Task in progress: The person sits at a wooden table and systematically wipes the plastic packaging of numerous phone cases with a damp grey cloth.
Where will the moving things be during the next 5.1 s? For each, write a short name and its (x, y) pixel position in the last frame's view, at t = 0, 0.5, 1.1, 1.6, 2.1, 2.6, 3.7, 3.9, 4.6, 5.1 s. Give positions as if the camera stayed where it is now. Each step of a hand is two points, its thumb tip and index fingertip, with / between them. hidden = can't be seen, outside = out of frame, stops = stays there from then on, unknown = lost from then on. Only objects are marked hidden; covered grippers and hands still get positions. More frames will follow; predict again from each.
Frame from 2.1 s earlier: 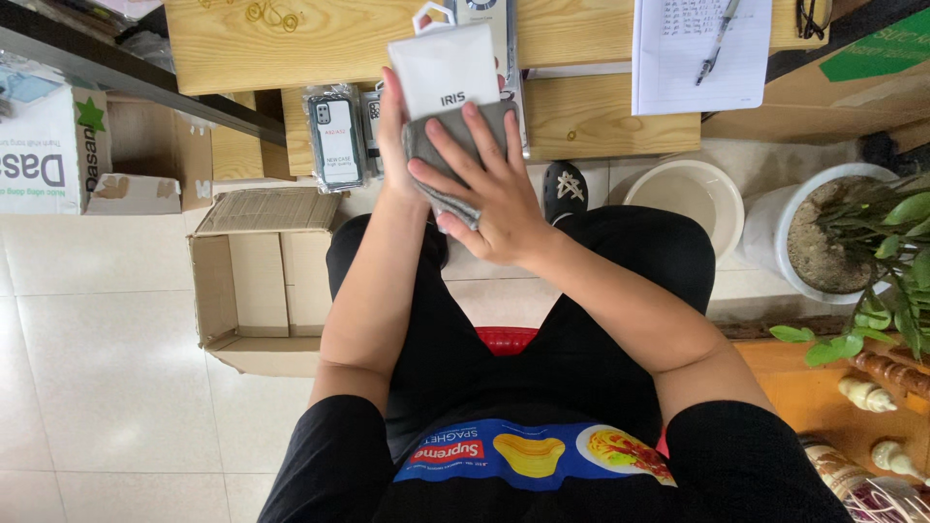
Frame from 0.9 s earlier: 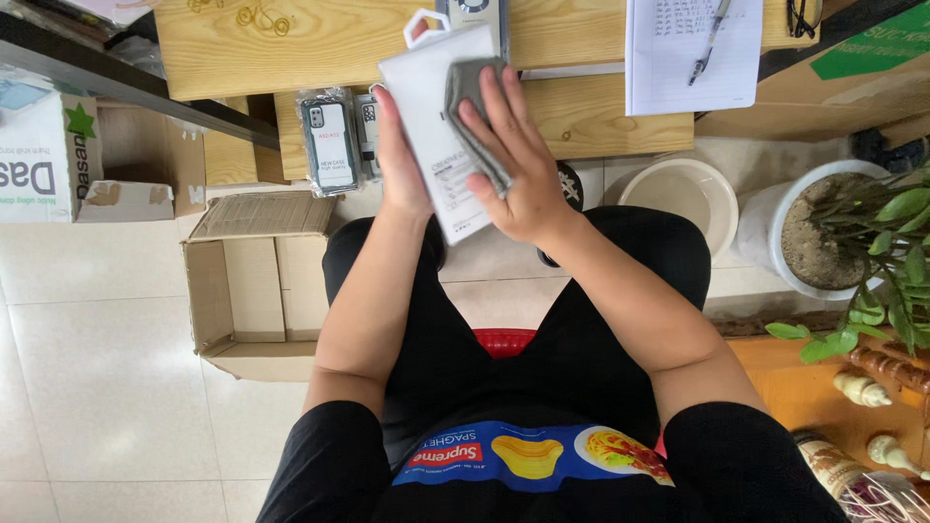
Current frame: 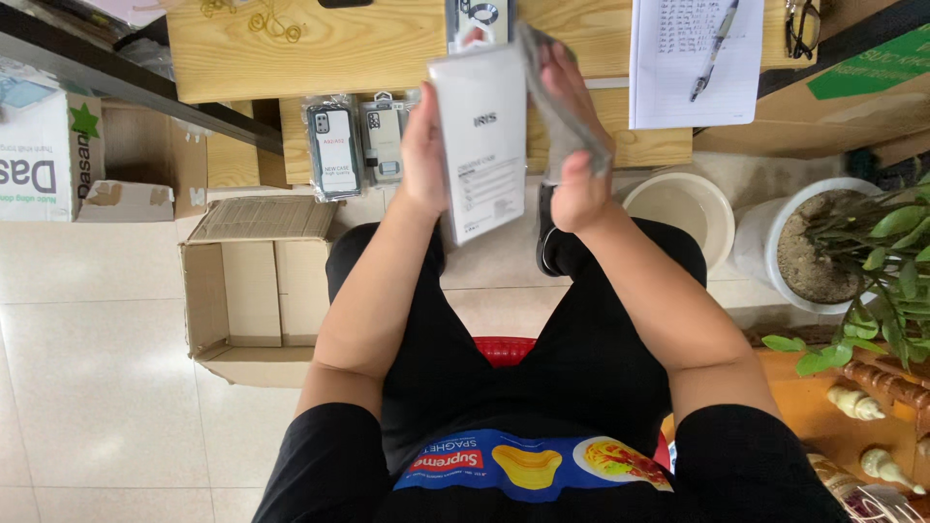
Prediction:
grey cloth: (555, 105) (492, 139) (454, 201) (528, 178) (481, 169) (554, 106) (528, 139) (544, 105) (553, 123) (540, 116)
packaged cream phone case with green trim: (484, 141) (493, 147) (427, 111) (399, 101) (400, 109) (486, 111) (478, 100) (507, 137) (500, 138) (496, 125)
left hand: (424, 92)/(493, 82) (439, 92)/(502, 70) (355, 67)/(449, 55) (314, 74)/(385, 48) (319, 87)/(387, 53) (504, 163)/(462, 48) (505, 146)/(455, 53) (531, 188)/(506, 86) (527, 190)/(492, 85) (527, 169)/(477, 70)
right hand: (580, 161)/(548, 95) (469, 223)/(440, 155) (453, 280)/(417, 229) (566, 171)/(537, 161) (482, 216)/(472, 169) (606, 116)/(575, 94) (566, 133)/(516, 89) (585, 117)/(531, 69) (599, 116)/(536, 73) (573, 120)/(523, 73)

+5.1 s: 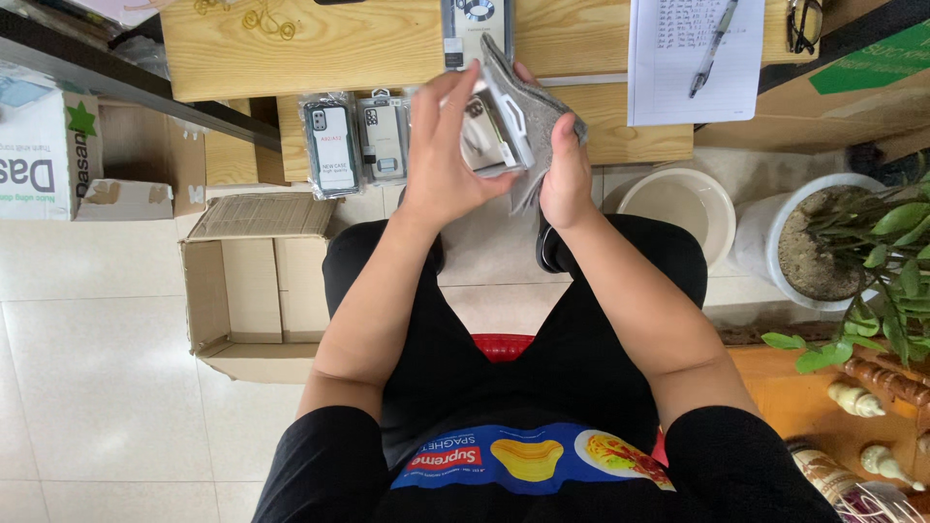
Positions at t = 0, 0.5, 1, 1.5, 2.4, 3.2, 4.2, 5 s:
grey cloth: (535, 119) (525, 135) (513, 140) (488, 138) (545, 139) (551, 117) (516, 96) (540, 135)
packaged cream phone case with green trim: (491, 128) (436, 96) (436, 109) (428, 107) (455, 100) (504, 151) (443, 146) (433, 112)
left hand: (523, 171)/(470, 73) (479, 127)/(396, 43) (501, 122)/(428, 59) (467, 98)/(403, 52) (496, 139)/(416, 48) (535, 197)/(500, 95) (520, 154)/(473, 75) (499, 138)/(422, 55)
right hand: (567, 123)/(518, 75) (558, 134)/(512, 106) (507, 143)/(504, 94) (480, 172)/(476, 132) (594, 115)/(545, 107) (588, 121)/(532, 75) (502, 141)/(490, 92) (596, 110)/(565, 102)

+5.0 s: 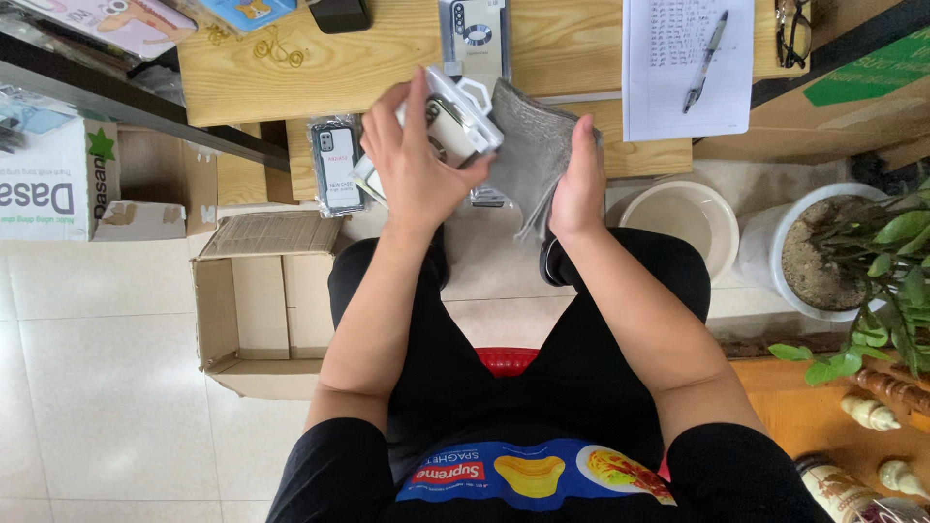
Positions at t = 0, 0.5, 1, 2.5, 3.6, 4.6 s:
grey cloth: (536, 153) (534, 144) (534, 133) (521, 150) (442, 214) (546, 137)
packaged cream phone case with green trim: (433, 134) (451, 155) (447, 163) (445, 149) (386, 139) (486, 142)
left hand: (496, 156)/(421, 81) (516, 178)/(465, 98) (513, 183)/(473, 105) (468, 133)/(406, 81) (308, 105)/(389, 76) (444, 116)/(479, 100)
right hand: (589, 129)/(560, 121) (512, 136)/(512, 124) (513, 129)/(517, 111) (597, 108)/(538, 102) (438, 267)/(407, 230) (561, 117)/(538, 76)

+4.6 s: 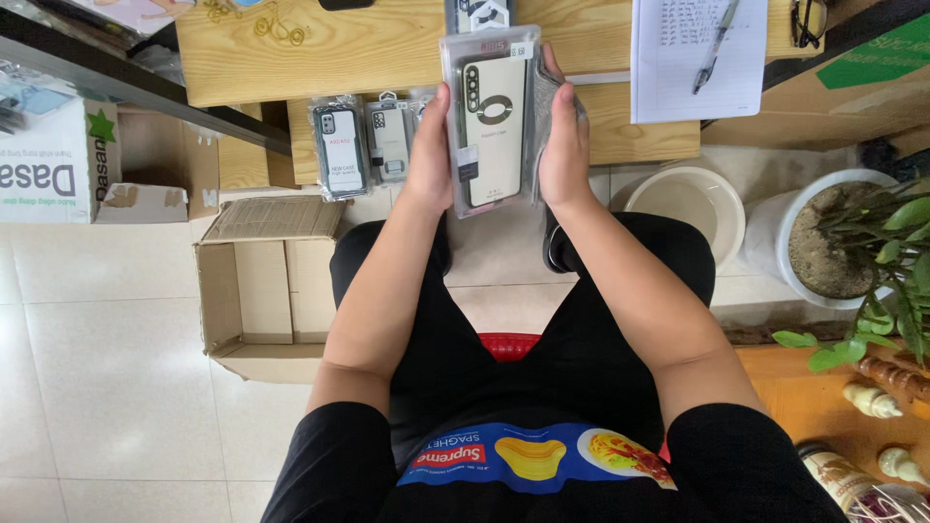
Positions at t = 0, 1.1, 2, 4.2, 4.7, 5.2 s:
grey cloth: (552, 116) (451, 185) (618, 78) hidden hidden (640, 93)
packaged cream phone case with green trim: (491, 121) (383, 87) (483, 31) (483, 86) stops
packaged phone case with purple trim: (504, 127) (504, 127) (504, 127) (500, 130) (503, 136) (557, 173)
left hand: (448, 94)/(483, 78) (318, 61)/(394, 45) (491, 79)/(464, 8) (502, 168)/(512, 190) (504, 177)/(502, 188) (559, 256)/(538, 217)
right hand: (568, 94)/(545, 52) (467, 206)/(435, 183) (699, 46)/(675, 30) unknown

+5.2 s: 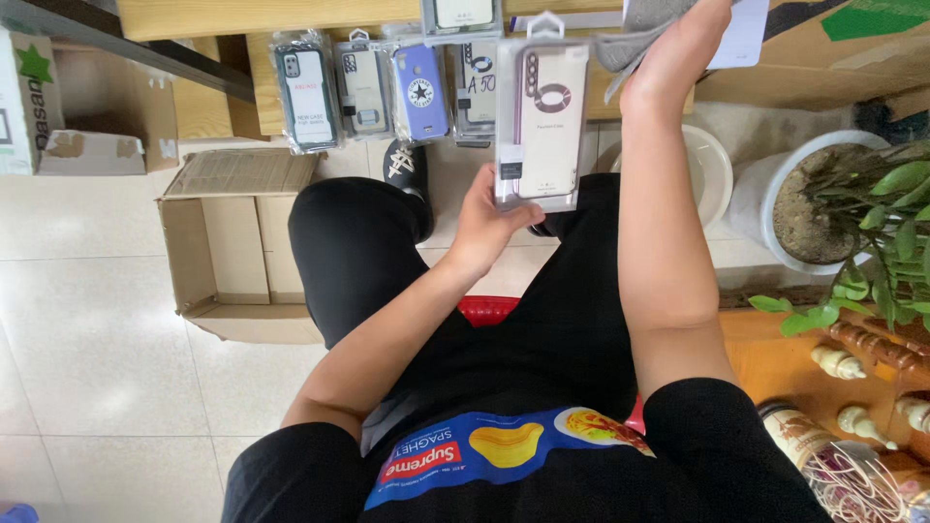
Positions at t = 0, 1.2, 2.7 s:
grey cloth: (636, 32) outside (581, 46)
packaged phone case with purple trim: (541, 122) (446, 60) (394, 50)
left hand: (542, 215)/(522, 173) (390, 55)/(482, 34) (318, 38)/outside
right hand: outside (643, 18)/outside (648, 66)/(612, 20)

